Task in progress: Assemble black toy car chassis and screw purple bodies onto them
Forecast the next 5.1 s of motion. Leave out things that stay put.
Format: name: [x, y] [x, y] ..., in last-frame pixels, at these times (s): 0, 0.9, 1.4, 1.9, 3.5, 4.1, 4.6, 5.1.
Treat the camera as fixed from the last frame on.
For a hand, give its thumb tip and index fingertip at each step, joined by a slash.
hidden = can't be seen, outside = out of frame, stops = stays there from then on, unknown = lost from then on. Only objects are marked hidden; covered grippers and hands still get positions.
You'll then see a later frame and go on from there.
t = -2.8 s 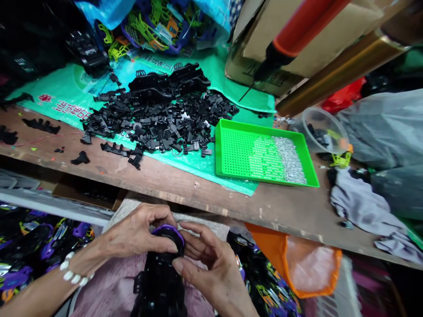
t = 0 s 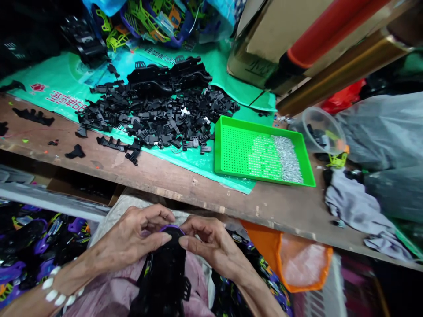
black toy car chassis with purple body: [165, 273] [162, 271] [163, 270] [163, 272] [163, 214] [164, 191] [150, 182] [160, 183]
left hand: [171, 234]/[173, 227] [173, 236]/[174, 222] [175, 237]/[177, 235] [180, 231]/[175, 236] [162, 157]/[177, 161] [156, 135]/[172, 139] [143, 145]/[161, 136] [154, 165]/[161, 133]
right hand: [175, 240]/[177, 244] [181, 243]/[176, 240] [181, 245]/[179, 242] [179, 241]/[184, 248] [184, 203]/[184, 167] [178, 158]/[181, 144] [163, 170]/[172, 147] [168, 164]/[172, 150]

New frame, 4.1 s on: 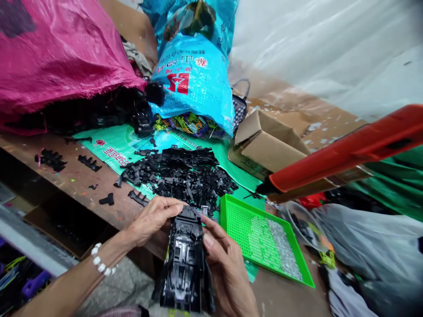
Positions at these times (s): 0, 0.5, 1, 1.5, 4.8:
black toy car chassis with purple body: [184, 262] [172, 248] [182, 252] [196, 260] hidden
left hand: [187, 207]/[194, 209] [174, 211]/[184, 203] [180, 233]/[189, 204] [187, 243]/[202, 222] unknown
right hand: [204, 235]/[199, 214] [189, 241]/[192, 216] [192, 234]/[192, 219] [195, 248]/[200, 230] [190, 225]/[184, 216]

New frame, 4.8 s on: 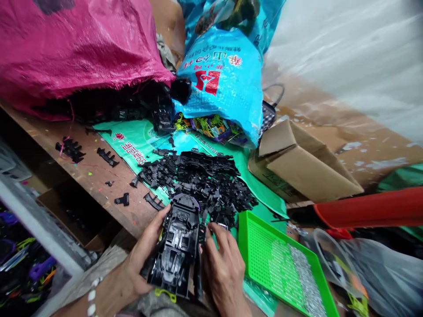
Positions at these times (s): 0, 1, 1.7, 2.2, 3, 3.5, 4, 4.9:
black toy car chassis with purple body: hidden [189, 243] [193, 255] [190, 245] [184, 249] [183, 242] [183, 245] [187, 250]
right hand: [208, 241]/[201, 229] [234, 307]/[223, 287] outside/[180, 301] [192, 308]/[178, 282] outside/[169, 308] outside/[170, 303] [178, 316]/[165, 300] outside/[164, 305]

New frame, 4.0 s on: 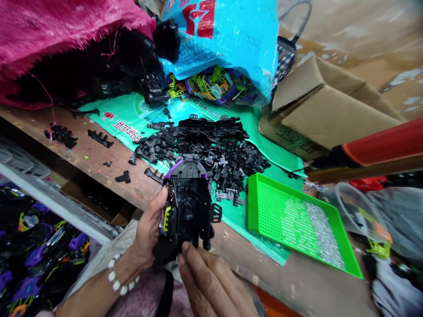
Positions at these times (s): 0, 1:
right hand: [186, 271]/[173, 258] [189, 279]/[173, 262]

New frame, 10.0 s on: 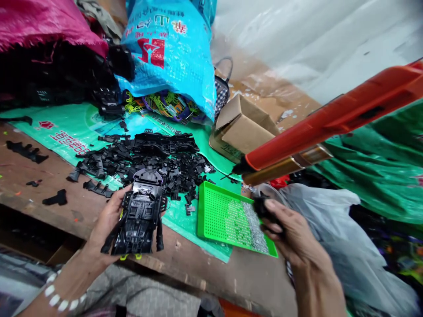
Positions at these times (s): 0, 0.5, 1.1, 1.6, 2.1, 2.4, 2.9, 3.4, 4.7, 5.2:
black toy car chassis with purple body: [141, 215] [139, 212] [140, 212] [144, 222] [137, 225] [138, 229] [154, 265] [155, 271] [74, 215] [53, 217]
handful of small black plastic parts: [230, 196] [178, 195] hidden hidden hidden hidden hidden hidden hidden hidden
left hand: [138, 191]/[156, 194] [135, 189]/[151, 187] [135, 189]/[149, 182] [139, 192]/[157, 194] [133, 195]/[150, 193] [135, 197]/[154, 196] [156, 221]/[166, 218] [161, 224]/[169, 220] [65, 181]/[85, 172] unknown

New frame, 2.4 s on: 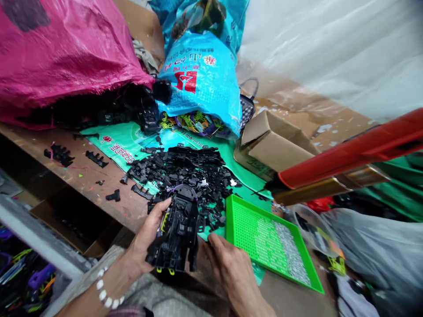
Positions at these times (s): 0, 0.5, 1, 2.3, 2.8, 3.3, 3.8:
black toy car chassis with purple body: [177, 230] [191, 267] [193, 271] [132, 210] [116, 209] [102, 208] [116, 207]
left hand: [175, 201]/[190, 202] [192, 225]/[200, 225] [196, 229]/[204, 227] [127, 182]/[139, 176] unknown
right hand: [211, 244]/[210, 255] [211, 230]/[208, 238] [211, 234]/[212, 252] [179, 215]/[174, 215] [160, 194]/[157, 202] [146, 190]/[149, 198] [166, 200]/[168, 210]

